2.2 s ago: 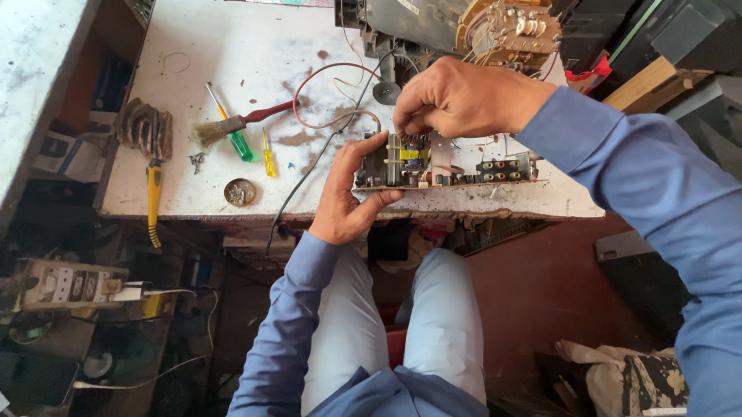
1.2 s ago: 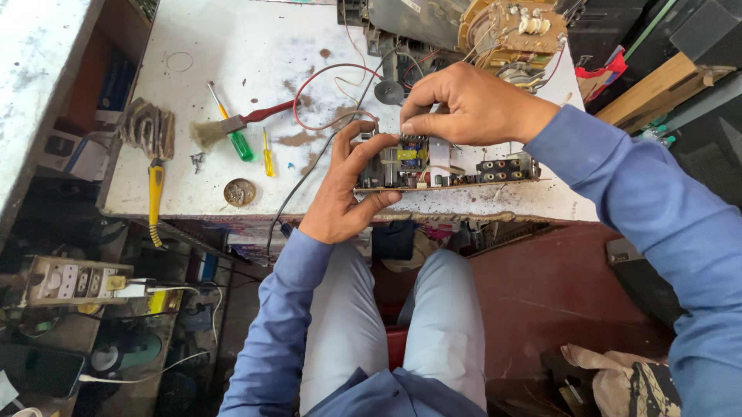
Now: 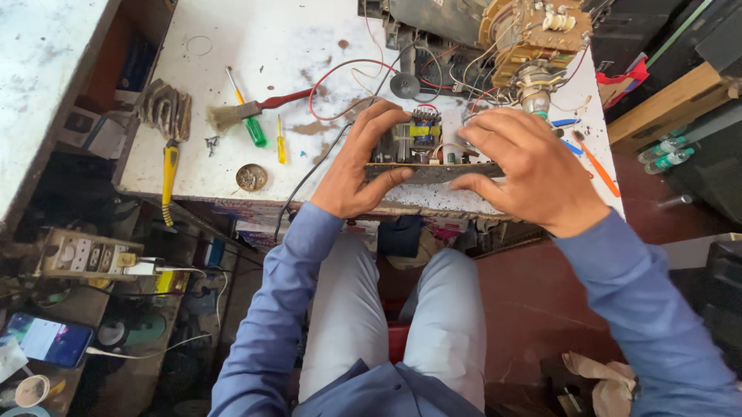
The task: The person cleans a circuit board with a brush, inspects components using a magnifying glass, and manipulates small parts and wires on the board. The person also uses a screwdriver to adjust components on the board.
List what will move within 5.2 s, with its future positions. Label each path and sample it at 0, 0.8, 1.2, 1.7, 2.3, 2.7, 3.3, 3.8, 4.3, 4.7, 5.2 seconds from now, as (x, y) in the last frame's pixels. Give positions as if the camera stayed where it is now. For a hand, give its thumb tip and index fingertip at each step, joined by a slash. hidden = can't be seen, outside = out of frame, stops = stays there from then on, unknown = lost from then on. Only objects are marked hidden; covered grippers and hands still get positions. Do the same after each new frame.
green circuit board: (441, 160) (447, 159) (447, 159) (445, 160) (463, 161) (432, 193) (421, 171) (436, 156) (432, 170) (438, 171) (431, 171)
left hand: (410, 177)/(403, 117) (425, 182)/(416, 116) (424, 182)/(414, 117) (423, 182)/(411, 115) (426, 178)/(404, 110) (398, 187)/(381, 133) (382, 116)/(376, 118) (394, 122)/(385, 114) (390, 174)/(380, 130) (393, 173)/(383, 135) (393, 169)/(386, 135)
right hand: (457, 184)/(467, 132) (457, 179)/(466, 138) (456, 178)/(460, 143) (453, 180)/(457, 142) (490, 186)/(552, 163) (469, 211)/(519, 193) (419, 206)/(472, 157) (408, 244)/(448, 177) (401, 248)/(436, 197) (402, 250)/(439, 202) (406, 198)/(429, 151)

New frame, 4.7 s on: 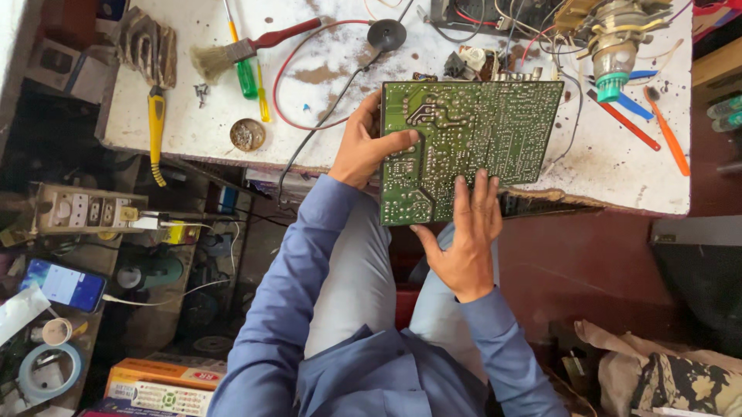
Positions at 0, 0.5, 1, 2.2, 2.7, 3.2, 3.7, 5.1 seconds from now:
green circuit board: (466, 141) (458, 141) (455, 136) stops
small yellow screwdriver: (262, 97) (262, 97) (262, 97) (257, 130) (301, 211) (250, 200) (236, 205) (421, 143)
small round metal tin: (247, 134) (247, 134) (247, 134) (247, 134) (247, 134) (245, 152) (255, 186) (325, 161)
left hand: (413, 140)/(404, 92) (413, 136)/(408, 92) (417, 131)/(397, 83) (277, 138)/(266, 147) (287, 219)/(272, 205) (251, 165)/(213, 149) (261, 198)/(225, 176) (344, 167)/(317, 140)
right hand: (416, 226)/(464, 178) (426, 171)/(459, 118) (424, 170)/(454, 113) (391, 209)/(388, 195) (320, 215)/(320, 202) (286, 188)/(285, 174) (276, 186)/(280, 177) (438, 150)/(444, 136)

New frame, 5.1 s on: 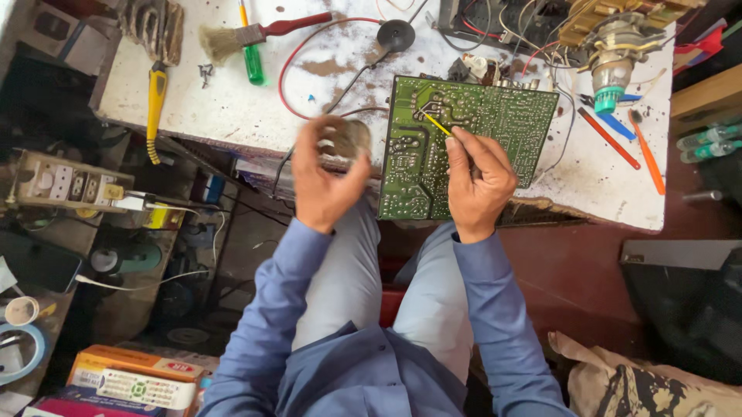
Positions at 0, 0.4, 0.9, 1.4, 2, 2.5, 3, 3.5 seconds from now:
small round metal tin: (343, 142) (261, 111) stops
left hand: (359, 150)/(336, 122) (279, 117)/(238, 98) (402, 129)/(379, 87) (405, 127)/(394, 88) stops

